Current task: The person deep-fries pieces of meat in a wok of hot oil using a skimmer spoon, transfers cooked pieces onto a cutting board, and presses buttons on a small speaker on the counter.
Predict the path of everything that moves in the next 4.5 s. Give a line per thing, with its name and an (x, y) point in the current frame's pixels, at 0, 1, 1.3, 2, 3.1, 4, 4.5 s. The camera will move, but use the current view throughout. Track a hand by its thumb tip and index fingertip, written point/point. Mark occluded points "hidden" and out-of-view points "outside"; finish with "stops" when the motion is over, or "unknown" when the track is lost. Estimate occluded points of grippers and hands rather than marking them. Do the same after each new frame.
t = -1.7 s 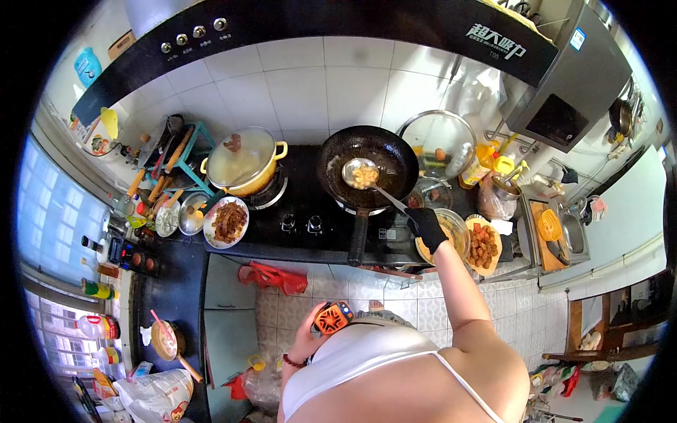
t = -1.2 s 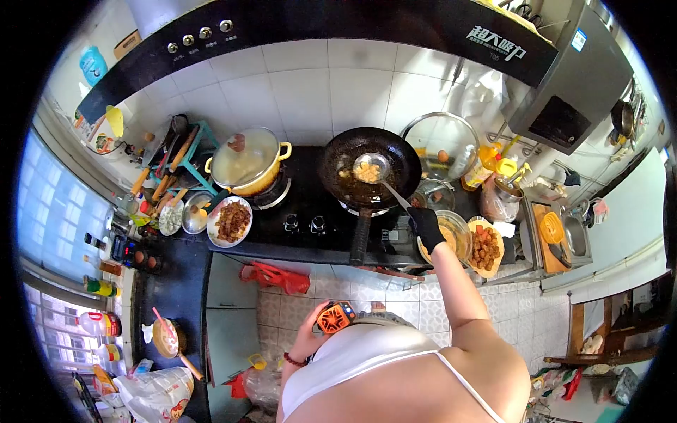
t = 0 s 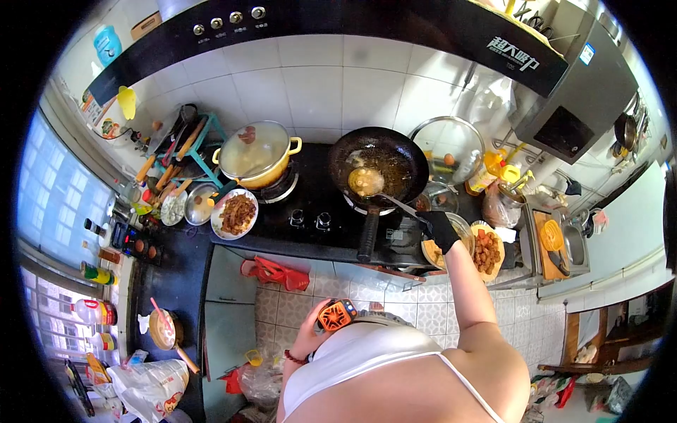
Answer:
metal skimmer spoon: (383, 195) (401, 158) (389, 166) (394, 191) (385, 179) (391, 185) (391, 185)
left hand: (337, 330)/(327, 302) (335, 332)/(330, 303) (333, 332)/(324, 302) (337, 326)/(328, 297) (307, 345)/(295, 315) (148, 285)/(140, 276) (126, 250)/(118, 243)
right hand: (418, 215)/(416, 220) (430, 195)/(428, 182) (408, 197)/(411, 185) (433, 218)/(428, 207) (397, 216)/(403, 198) (229, 317)/(212, 311) (205, 291)/(203, 292)

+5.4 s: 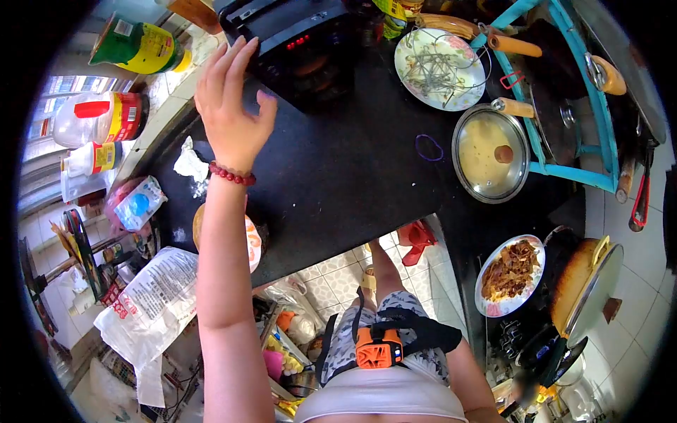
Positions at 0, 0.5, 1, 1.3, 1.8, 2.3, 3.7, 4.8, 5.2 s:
battered meat pieces: hidden hidden hidden hidden hidden (534, 415) (545, 372) (542, 377) (537, 388)
left hand: (265, 85)/(258, 43) (343, 52)/(321, 15) (337, 47)/(320, 14) (333, 42)/(318, 18) (368, 275)/(380, 267) outside outside outside outside
right hand: (395, 355)/(378, 324) (401, 348)/(382, 319) (401, 344)/(383, 316) (403, 351)/(385, 316) (404, 383)/(391, 353) (420, 413)/(418, 406) (529, 405)/(531, 401) (516, 404)/(517, 402) (513, 415)/(518, 407)

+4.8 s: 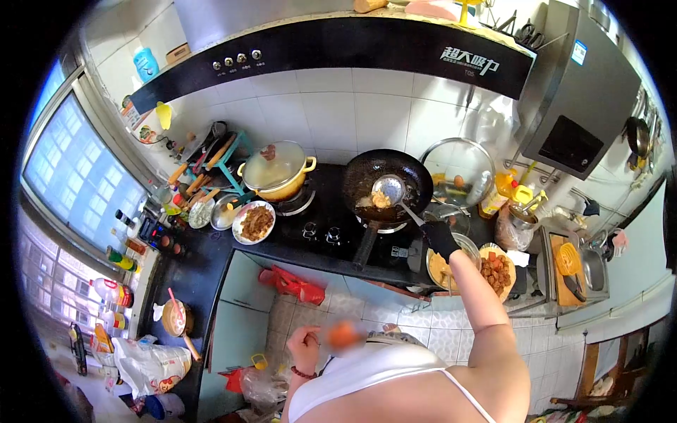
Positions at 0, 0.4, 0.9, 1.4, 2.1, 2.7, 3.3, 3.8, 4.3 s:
metal skimmer spoon: (401, 203) (402, 207) (409, 195) (419, 198) (402, 193) (410, 182) (414, 182) (409, 195) (411, 187)
battered meat pieces: (379, 199) (377, 204) (371, 201) (382, 197) (369, 197) (375, 190) (382, 185) (374, 195) (376, 196)
left hand: (309, 338)/(317, 332) (304, 341)/(311, 340) (314, 341)/(320, 342) (333, 347)/(327, 339) (326, 337)/(330, 337) (350, 355)/(347, 320) (349, 357)/(346, 326) stops
right hand: (422, 230)/(423, 229) (422, 233)/(421, 227) (429, 224)/(430, 220) (441, 219)/(443, 218) (432, 216)/(430, 212) (437, 208)/(437, 203) (433, 204)/(434, 203) (431, 218)/(431, 224) (433, 211)/(434, 207)

